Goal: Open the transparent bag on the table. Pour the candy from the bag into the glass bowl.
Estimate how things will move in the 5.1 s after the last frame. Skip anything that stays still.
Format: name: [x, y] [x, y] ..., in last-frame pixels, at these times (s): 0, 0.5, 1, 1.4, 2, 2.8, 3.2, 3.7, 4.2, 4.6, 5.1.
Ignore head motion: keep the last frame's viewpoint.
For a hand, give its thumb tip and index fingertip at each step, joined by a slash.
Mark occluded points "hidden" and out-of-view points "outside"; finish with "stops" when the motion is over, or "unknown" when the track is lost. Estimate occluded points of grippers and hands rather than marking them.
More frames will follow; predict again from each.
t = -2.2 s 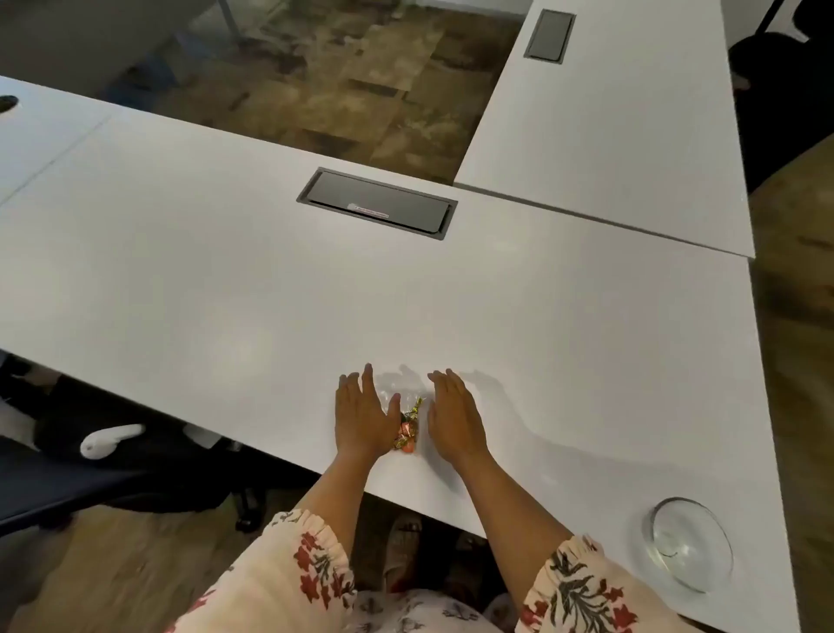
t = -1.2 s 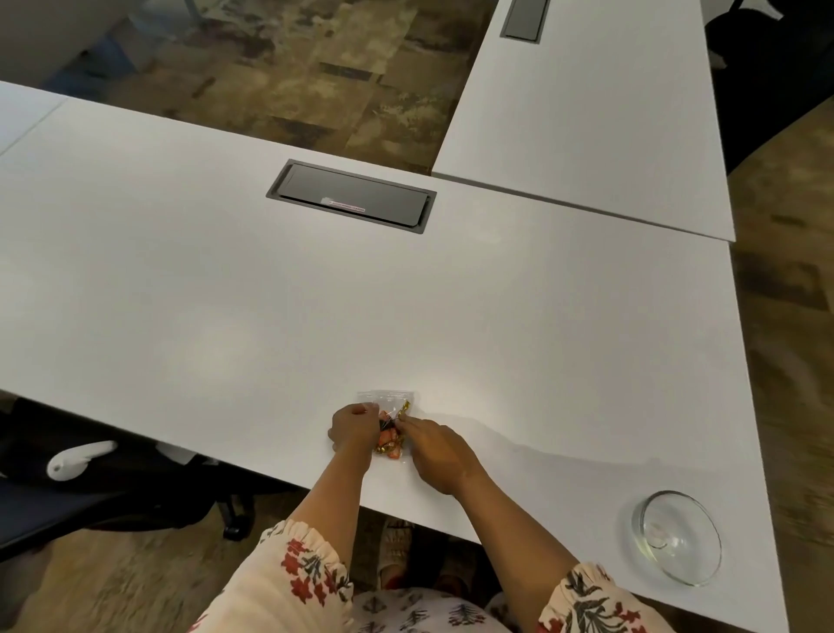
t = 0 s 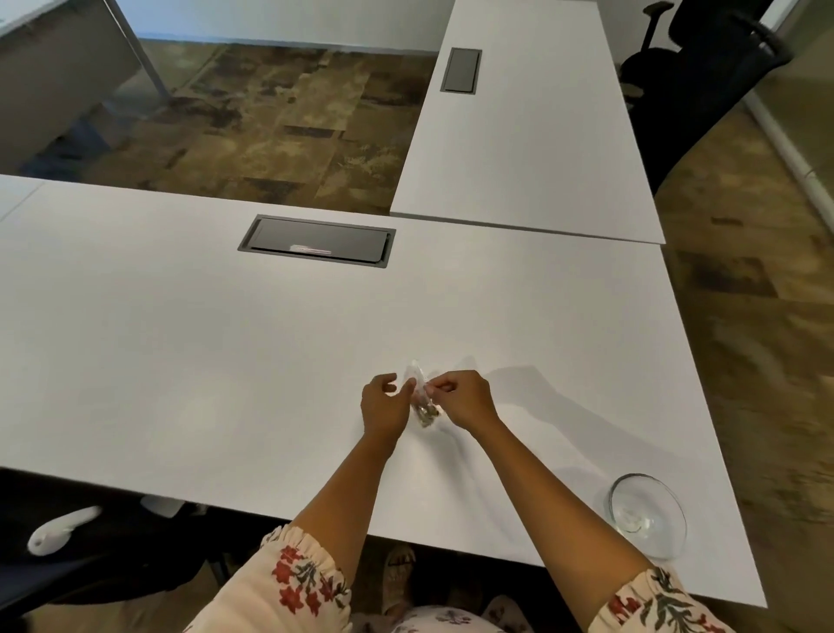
transparent plastic bag: [421, 394] [434, 392] [436, 397] [436, 385] [442, 379] [446, 377] [447, 376] [446, 388] [449, 397] [454, 402] [452, 405]
bunch of orange and gold wrapped candies: [425, 410] [440, 412] [442, 416] [444, 412] [447, 406] hidden hidden [456, 411] [450, 412] [453, 400] [444, 427]
left hand: [410, 380]/[401, 379] [432, 386]/[438, 391] [432, 396]/[440, 394] [434, 391]/[442, 387] [439, 376]/[444, 375] [441, 379]/[448, 378] [441, 382]/[448, 380] [439, 388]/[448, 387] [435, 391]/[435, 398] [425, 394]/[422, 396] [443, 397]/[434, 382]
right hand: [430, 388]/[428, 389] [428, 392]/[435, 388] [444, 388]/[439, 389] [447, 383]/[442, 387] [458, 369]/[450, 370] [457, 371]/[451, 372] [458, 371]/[453, 373] [450, 381]/[446, 380] [466, 393]/[461, 392] [478, 391]/[481, 382] [483, 384]/[476, 392]

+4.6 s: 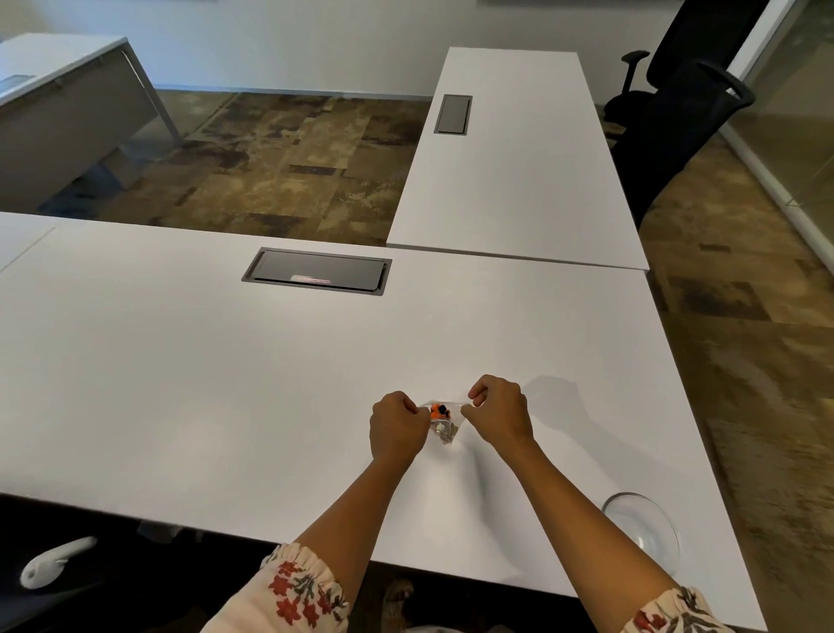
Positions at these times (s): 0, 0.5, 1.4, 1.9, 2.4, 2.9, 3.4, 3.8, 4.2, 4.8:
transparent plastic bag: [444, 420] [443, 424] [522, 433] [605, 464] [656, 514] [659, 528] [665, 529] [668, 525] [663, 519] [676, 523]
bunch of orange and gold wrapped candies: [443, 419] [434, 445] [523, 440] [611, 483] [664, 525] [655, 531] [642, 532] [638, 532] [639, 528] [628, 535]
left hand: [417, 414]/[415, 416] [434, 416]/[426, 402] [500, 429]/[498, 420] [553, 481]/[552, 465] [587, 556]/[611, 518] [557, 558]/[603, 522] [556, 551]/[607, 524] stops
right hand: [468, 410]/[471, 401] [473, 404]/[467, 412] [529, 428]/[512, 437] [628, 462]/[607, 461] [680, 502]/[665, 506] [676, 511]/[669, 523] [672, 513]/[676, 525] [673, 518]/[692, 517] [680, 518]/[684, 514] [695, 507]/[695, 506]

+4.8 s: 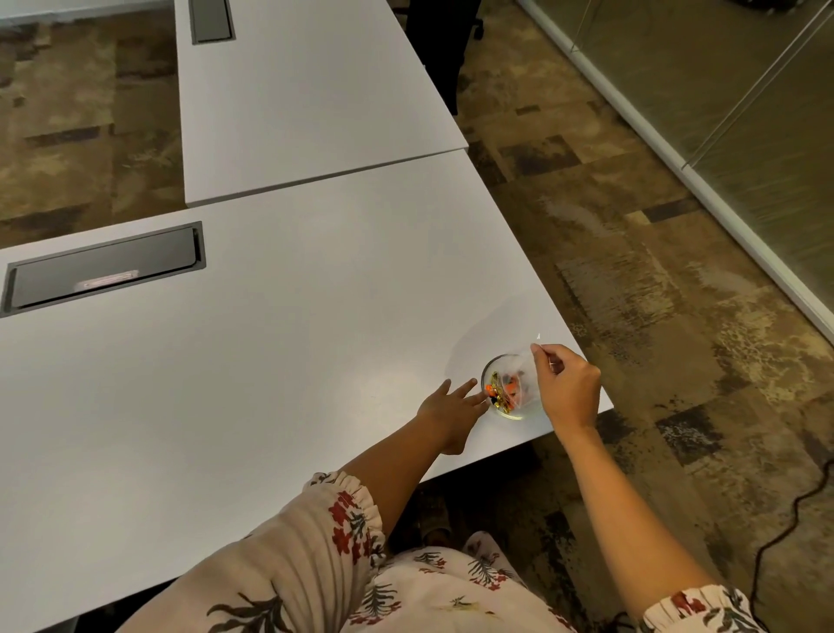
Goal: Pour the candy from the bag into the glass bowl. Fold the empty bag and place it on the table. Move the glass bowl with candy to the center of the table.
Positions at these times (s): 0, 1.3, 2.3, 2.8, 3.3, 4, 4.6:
transparent plastic bag: [528, 368] [388, 361] [252, 453] [244, 454] [228, 465] stops
left hand: [452, 435]/[486, 395] [343, 369]/[348, 370] [207, 484]/[210, 476] [194, 487]/[175, 491] [273, 404]/[249, 388] [422, 351]/[408, 335] [453, 348]/[482, 364]
right hand: [538, 347]/[540, 346] [408, 371]/[405, 369] [345, 398]/[340, 392] [343, 405]/[336, 401] [381, 368]/[372, 376] [536, 345]/[515, 343] [550, 370]/[526, 368]

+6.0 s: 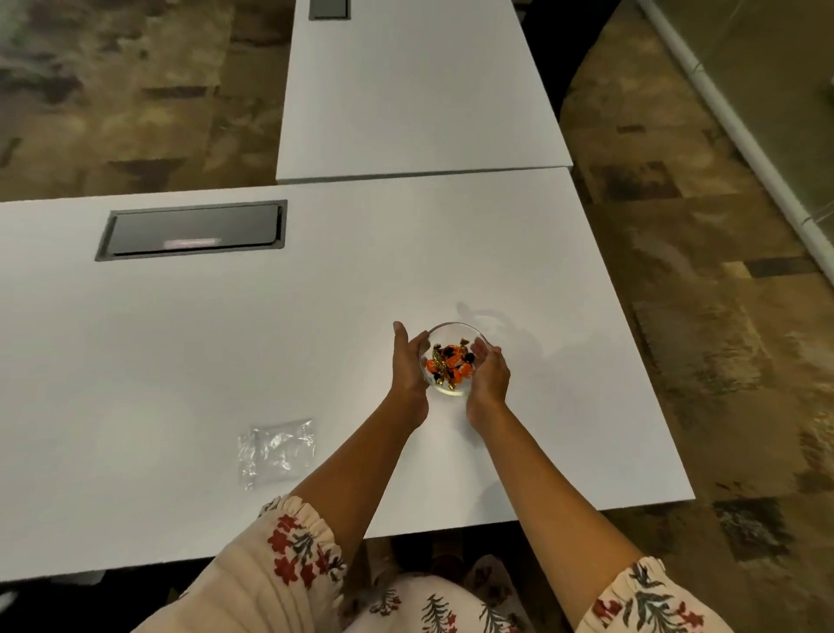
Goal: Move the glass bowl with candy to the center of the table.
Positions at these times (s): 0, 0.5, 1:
bunch of orange and gold wrapped candies: [450, 365] [399, 315] [397, 307]
clear glass bowl: [453, 359] [402, 309] [399, 301]
left hand: [401, 327]/[434, 338] [345, 280]/[382, 291] [355, 276]/[389, 286]
right hand: [492, 353]/[471, 344] [440, 301]/[423, 299] [434, 292]/[416, 294]

